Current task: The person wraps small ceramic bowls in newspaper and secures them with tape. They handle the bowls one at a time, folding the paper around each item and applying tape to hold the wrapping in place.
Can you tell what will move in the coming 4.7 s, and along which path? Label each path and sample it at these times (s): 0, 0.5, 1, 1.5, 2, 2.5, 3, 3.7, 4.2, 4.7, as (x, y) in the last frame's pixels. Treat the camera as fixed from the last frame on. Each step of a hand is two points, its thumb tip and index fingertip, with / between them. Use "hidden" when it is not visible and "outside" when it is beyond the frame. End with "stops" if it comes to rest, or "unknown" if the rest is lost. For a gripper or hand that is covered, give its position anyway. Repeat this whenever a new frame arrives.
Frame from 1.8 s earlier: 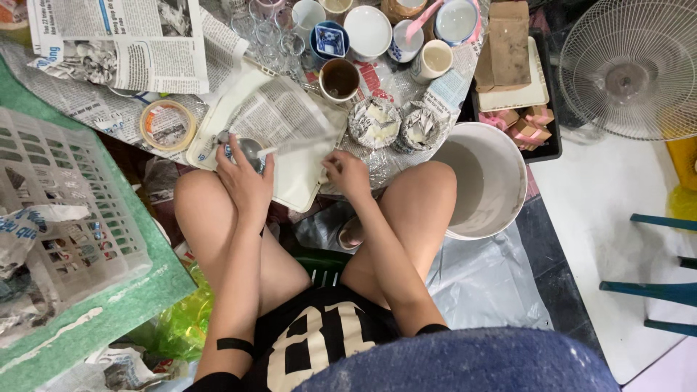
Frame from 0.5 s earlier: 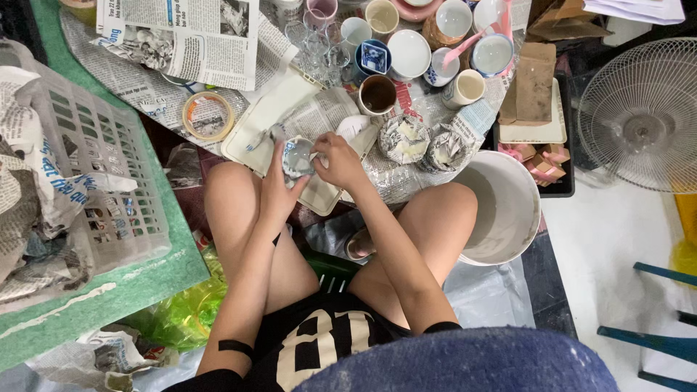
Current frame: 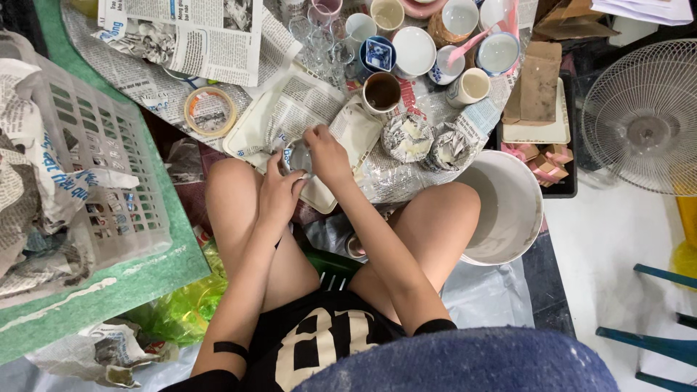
small newspaper wrapping sheet: (310, 120) (314, 120) (310, 120) (315, 120) (314, 119) (311, 122) (306, 122) (295, 143) (294, 150) (294, 151)
left hand: (305, 181)/(304, 172) (303, 177)/(303, 172) (306, 179)/(283, 146) (303, 185)/(297, 164) (299, 187)/(296, 165) (298, 186)/(297, 177) (315, 192)/(313, 163) (307, 189)/(305, 169) stops
right hand: (314, 150)/(308, 140) (310, 182)/(309, 164) (304, 178)/(310, 170) (303, 176)/(311, 174) (302, 177)/(301, 168) (320, 163)/(322, 154) (318, 142)/(328, 140) (318, 182)/(316, 154) (316, 179)/(314, 163) (320, 158)/(322, 143)

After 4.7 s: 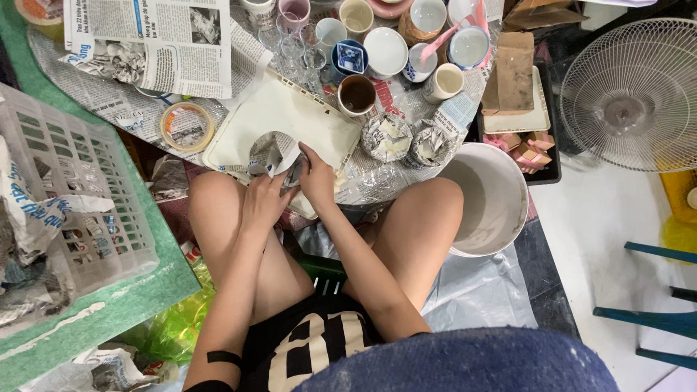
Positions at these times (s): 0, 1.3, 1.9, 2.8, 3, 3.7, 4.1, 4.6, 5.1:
small bowl: (283, 169) (281, 168) (280, 166) (291, 170) (293, 172) (296, 172) (301, 174) (293, 169) (292, 168)
small newspaper wrapping sheet: (276, 156) (276, 162) (276, 162) (291, 169) (294, 171) (296, 172) (301, 174) (293, 168) (292, 166)
left hand: (294, 189)/(287, 168) (300, 191)/(287, 161) (313, 207)/(291, 152) (285, 168)/(279, 154) (281, 167)/(275, 153) (288, 170)/(274, 161) (294, 168)/(282, 156) stops
right hand: (303, 161)/(304, 145) (300, 160)/(302, 145) (293, 167)/(291, 145) (299, 171)/(293, 151) (302, 164)/(301, 144) (354, 183)/(354, 174) (353, 176)/(355, 168) (302, 168)/(305, 163) (302, 167)/(302, 163)

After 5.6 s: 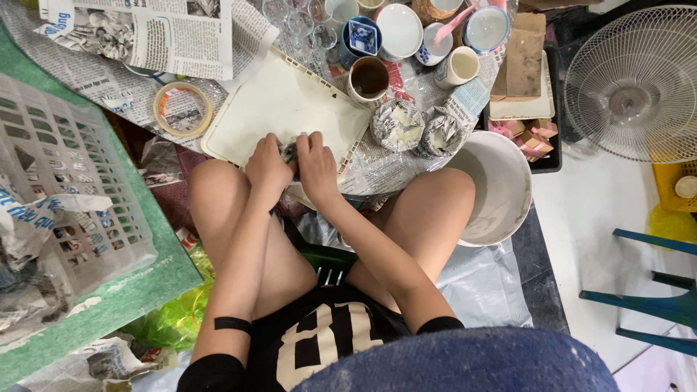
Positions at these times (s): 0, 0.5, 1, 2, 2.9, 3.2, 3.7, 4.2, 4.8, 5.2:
left hand: (294, 161)/(279, 147) (293, 162)/(278, 145) (295, 163)/(278, 146) (292, 161)/(291, 135) (264, 194)/(271, 157) (274, 200)/(283, 164) (289, 190)/(284, 177) (282, 176)/(274, 166) (287, 184)/(279, 175) (286, 174)/(277, 164)
right hand: (306, 156)/(305, 143) (306, 155)/(310, 137) (309, 157)/(303, 140) (318, 182)/(310, 159) (301, 189)/(301, 185) (296, 185)/(301, 180) (294, 175)/(301, 163) (290, 193)/(295, 171) (293, 182)/(291, 176) (294, 180)/(291, 158)

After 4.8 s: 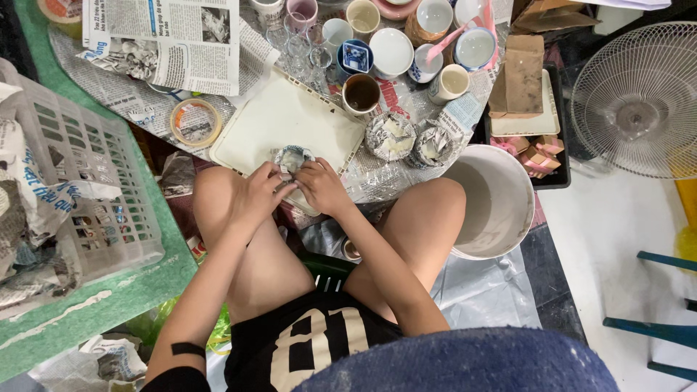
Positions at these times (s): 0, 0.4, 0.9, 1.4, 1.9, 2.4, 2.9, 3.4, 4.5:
left hand: (292, 186)/(285, 177) (291, 176)/(283, 167) (287, 175)/(285, 166) (292, 187)/(293, 172) stops
right hand: (298, 184)/(296, 178) (298, 182)/(295, 161) (298, 184)/(298, 174) (300, 183)/(304, 171) (304, 182)/(305, 173) (300, 183)/(301, 175) (334, 173)/(331, 156) (313, 178)/(320, 149) (308, 175)/(307, 170)

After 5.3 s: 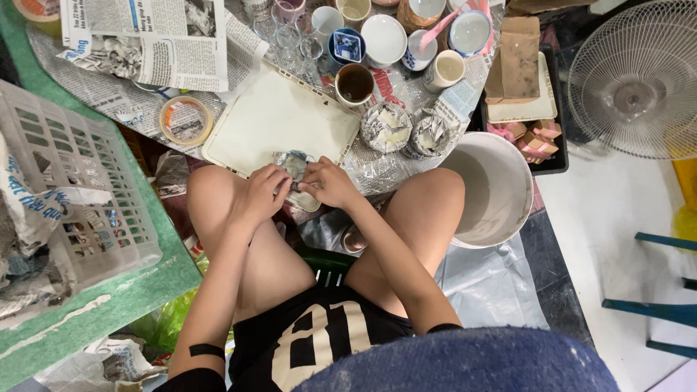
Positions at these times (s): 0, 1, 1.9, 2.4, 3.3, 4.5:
left hand: (289, 183)/(288, 178) (296, 189)/(295, 181) (296, 203)/(303, 187) (294, 205)/(301, 187) (301, 194)/(297, 189) (302, 197)/(302, 189)
right hand: (301, 189)/(304, 187) (332, 183)/(344, 172) (342, 188)/(345, 180) (320, 194)/(326, 191) (307, 184)/(312, 179) (308, 175)/(314, 171)

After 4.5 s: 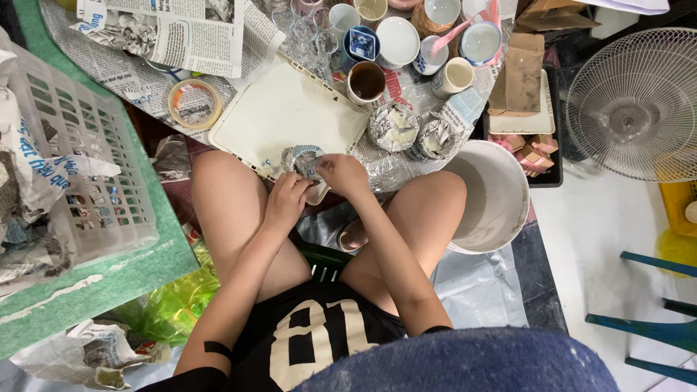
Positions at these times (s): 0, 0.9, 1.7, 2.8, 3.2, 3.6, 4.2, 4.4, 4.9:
small bowl: (304, 163) (303, 163) (305, 162) (300, 161) (301, 162) (302, 167) (313, 178) (322, 187) (372, 168)
small newspaper wrapping sheet: (303, 162) (301, 160) (302, 161) (299, 159) (300, 161) (301, 167) (311, 178) (320, 188) (372, 168)
newspaper sheet with photos and blue headline: (163, 28) (163, 28) (163, 28) (163, 28) (163, 28) (163, 28) (163, 28) (187, 28) (259, 117)
left hand: (308, 191)/(310, 184) (307, 189)/(303, 187) (309, 189)/(309, 183) (309, 186)/(308, 179) (310, 184)/(311, 178) (278, 172)/(272, 154) (260, 143)/(249, 128) (228, 89)/(237, 95) (289, 178)/(288, 174)
right hand: (316, 170)/(321, 167) (312, 178)/(312, 174) (314, 180)/(327, 171) (325, 168)/(321, 167) (325, 167)/(328, 159) (290, 186)/(313, 145) (305, 197)/(311, 156) (310, 204)/(320, 168) (350, 172)/(389, 146)

